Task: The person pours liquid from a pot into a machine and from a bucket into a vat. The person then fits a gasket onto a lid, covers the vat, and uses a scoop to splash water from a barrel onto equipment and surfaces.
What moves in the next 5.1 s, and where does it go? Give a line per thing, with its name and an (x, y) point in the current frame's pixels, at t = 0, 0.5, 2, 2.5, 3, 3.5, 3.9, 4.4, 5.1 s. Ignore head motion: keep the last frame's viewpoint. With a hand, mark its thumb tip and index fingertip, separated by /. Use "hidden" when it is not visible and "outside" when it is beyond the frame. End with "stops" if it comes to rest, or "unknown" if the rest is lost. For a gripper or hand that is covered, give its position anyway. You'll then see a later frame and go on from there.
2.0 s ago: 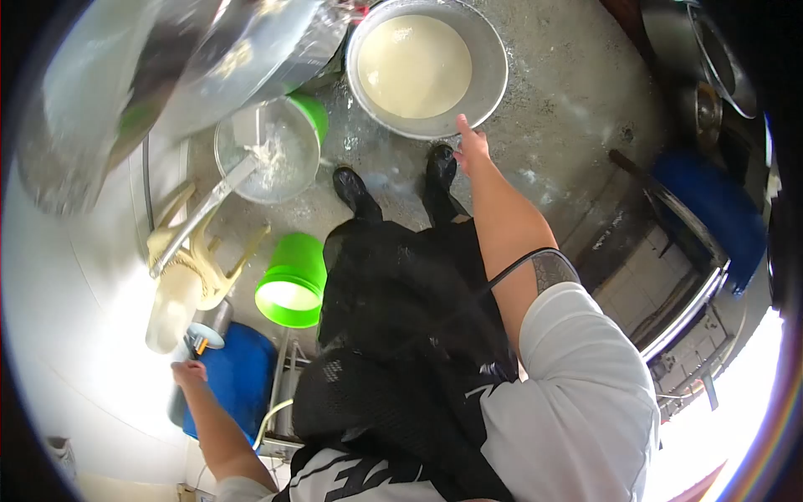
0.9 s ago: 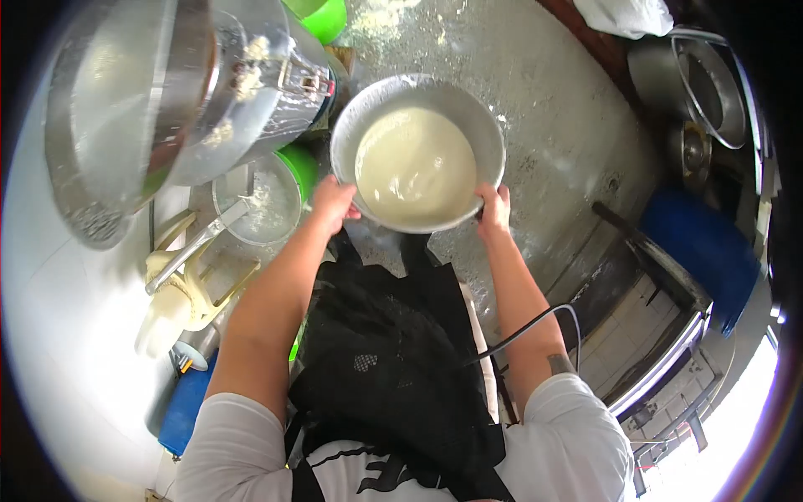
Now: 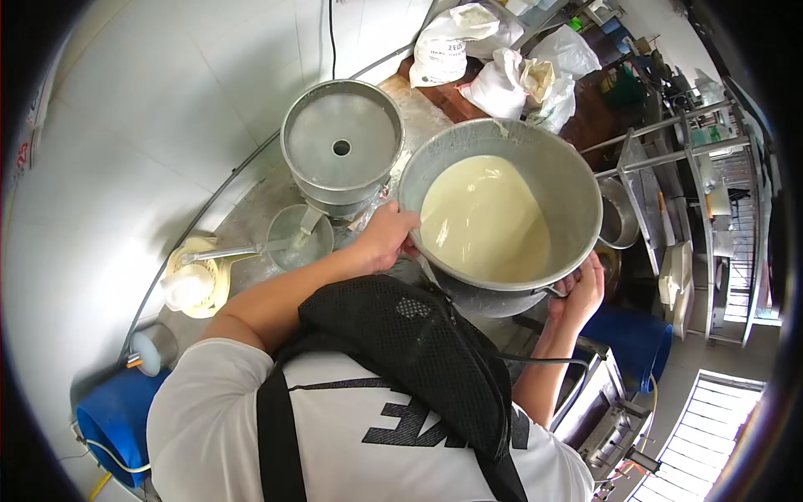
large metal pot with handles: (501, 216) (474, 167) (463, 171) stops
left hand: (418, 218)/(418, 213) (382, 183)/(391, 179) (375, 195)/(384, 185) stops
right hand: (586, 256)/(584, 245) (580, 176)/(580, 169) (557, 170)/(562, 162) (556, 167)/(560, 159) (557, 170)/(562, 162) (555, 169)/(561, 158) stops

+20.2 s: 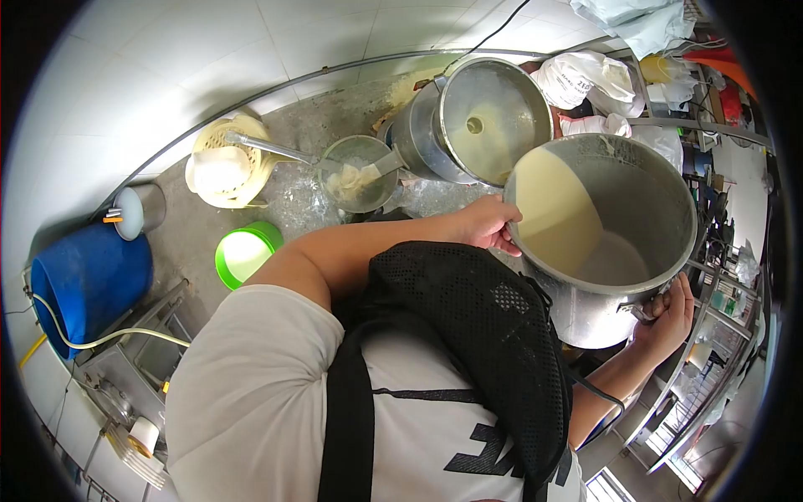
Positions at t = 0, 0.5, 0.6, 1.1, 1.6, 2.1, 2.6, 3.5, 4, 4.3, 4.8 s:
left hand: (523, 217)/(528, 216) (521, 216)/(527, 213) (520, 216)/(526, 213) (522, 216)/(527, 217) (521, 215)/(527, 218) (522, 217)/(525, 221) (523, 220)/(523, 225) (519, 221)/(520, 227) stops

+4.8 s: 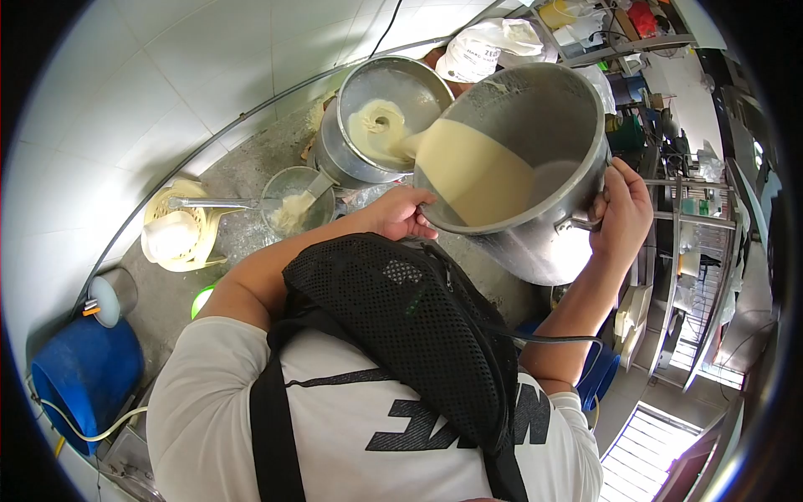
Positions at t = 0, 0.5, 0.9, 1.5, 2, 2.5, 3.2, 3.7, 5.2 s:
large metal pot with handles: (513, 172) (513, 171) (512, 170) (510, 170) (511, 170) (510, 166) (514, 160) (521, 157) (522, 154)
left hand: (434, 197)/(435, 202) (434, 199)/(436, 203) (436, 200)/(436, 206) (435, 200)/(437, 207) (438, 199)/(440, 206) (439, 201)/(439, 208) (439, 204)/(440, 211) (439, 202)/(443, 209) (441, 205)/(448, 212)
right hand: (611, 169)/(612, 161) (609, 167)/(610, 158) (609, 163)/(610, 156) (608, 158)/(608, 151) (609, 158)/(610, 151) (607, 156)/(609, 147) (605, 153)/(605, 145) (605, 150)/(602, 141) (593, 135)/(590, 126)

